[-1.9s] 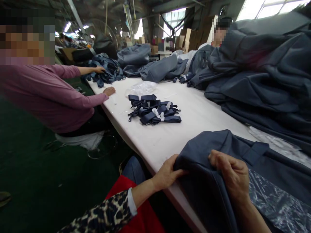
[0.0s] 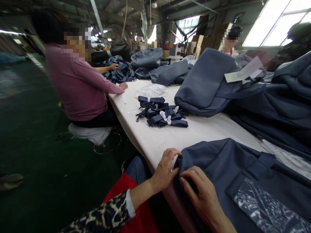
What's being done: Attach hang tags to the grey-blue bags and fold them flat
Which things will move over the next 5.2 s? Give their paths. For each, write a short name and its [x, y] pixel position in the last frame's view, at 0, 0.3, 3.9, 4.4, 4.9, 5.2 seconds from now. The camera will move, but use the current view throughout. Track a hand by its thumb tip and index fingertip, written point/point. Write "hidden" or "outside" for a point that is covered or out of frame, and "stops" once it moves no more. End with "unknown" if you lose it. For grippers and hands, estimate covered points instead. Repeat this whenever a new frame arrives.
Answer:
grey-blue duffel bag: [258, 194] [257, 195] hidden hidden [225, 177] [229, 182]
left hand: [182, 168]/[183, 156] [179, 164]/[182, 166] unknown
right hand: [185, 179]/[182, 180] [197, 177]/[195, 174] unknown

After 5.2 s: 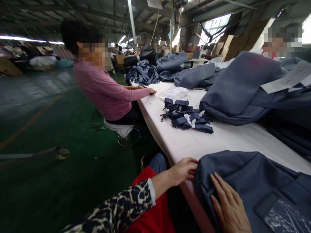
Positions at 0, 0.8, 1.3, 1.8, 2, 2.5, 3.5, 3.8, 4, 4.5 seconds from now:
grey-blue duffel bag: [270, 201] [269, 204] [270, 204] [278, 211] [278, 212] [283, 224] outside outside outside outside
left hand: [200, 169]/[200, 164] [208, 182]/[201, 167] [206, 177]/[202, 167] [207, 174]/[205, 173] [203, 173]/[202, 167] [205, 169]/[200, 163] [247, 208]/[249, 183] [244, 205]/[246, 182] [263, 223]/[270, 204] outside
right hand: [213, 197]/[214, 178] [209, 198]/[215, 180] [223, 196]/[224, 183] [214, 199]/[215, 182] [207, 199]/[208, 182] [196, 201]/[203, 182] [236, 232]/[232, 208] outside outside unknown

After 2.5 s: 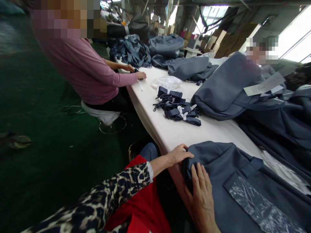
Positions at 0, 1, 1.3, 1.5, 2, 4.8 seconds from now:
grey-blue duffel bag: [248, 193] outside [259, 224] [248, 209] [251, 219] outside
left hand: [195, 157]/[189, 152] [222, 184]/[225, 166] [219, 182]/[222, 165] [230, 193]/[236, 180] [230, 210]/[244, 202] [224, 206]/[222, 199]
right hand: [186, 183]/[194, 167] [214, 202]/[213, 186] outside/[280, 232] outside/[274, 228] outside outside

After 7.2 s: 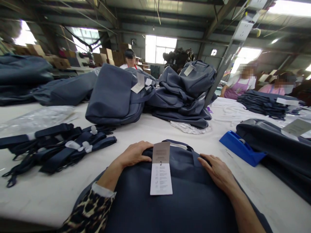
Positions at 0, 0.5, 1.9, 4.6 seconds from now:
grey-blue duffel bag: [168, 197] [166, 198] [176, 197] [173, 218]
bunch of paper hang tags: [161, 170] [161, 170] [163, 178] [142, 194]
left hand: [151, 160]/[157, 148] [151, 158]/[156, 147] [151, 156]/[152, 153] [139, 174]/[141, 167]
right hand: [198, 159]/[199, 157] [195, 177]/[195, 173] [227, 180]/[225, 179] [210, 214]/[210, 196]

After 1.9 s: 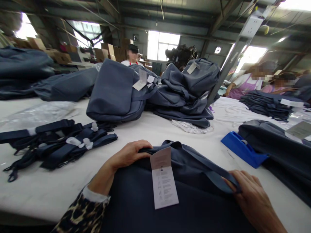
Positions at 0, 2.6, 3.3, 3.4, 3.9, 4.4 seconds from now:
grey-blue duffel bag: [177, 197] [175, 220] [171, 200] [171, 197] [172, 186] [176, 187]
bunch of paper hang tags: [164, 177] [142, 192] [152, 162] [153, 159] [157, 143] [157, 141]
left hand: [152, 155]/[154, 152] [139, 172]/[142, 165] unknown
right hand: [229, 181]/[227, 180] [210, 214]/[210, 196] [204, 161]/[205, 152] [200, 160]/[202, 152] [196, 156]/[199, 151] [197, 154]/[201, 151]

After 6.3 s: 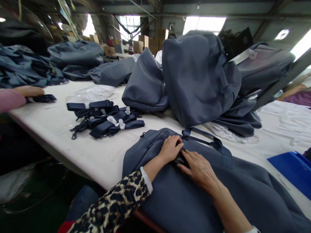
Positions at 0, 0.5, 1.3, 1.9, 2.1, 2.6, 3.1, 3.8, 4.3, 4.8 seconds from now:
bunch of paper hang tags: [181, 159] [197, 142] [196, 146] [194, 149] [194, 148] [198, 143] [202, 140] [197, 139] [188, 139] [182, 142]
left hand: [182, 142]/[182, 145] [186, 138]/[183, 138] [190, 144]/[189, 139] [189, 142]/[190, 140] [195, 146]/[194, 138] [181, 137]/[174, 127] [184, 139]/[185, 136] [193, 157]/[198, 156] [191, 140]/[188, 137] [180, 140]/[183, 141]
right hand: [180, 165]/[180, 153] [202, 145]/[195, 145] [207, 144]/[193, 144] [202, 145]/[195, 149] [202, 147]/[197, 156] [210, 144]/[201, 142] [210, 143]/[201, 139] [204, 143]/[198, 141] [187, 149]/[183, 145] [189, 147]/[189, 136]

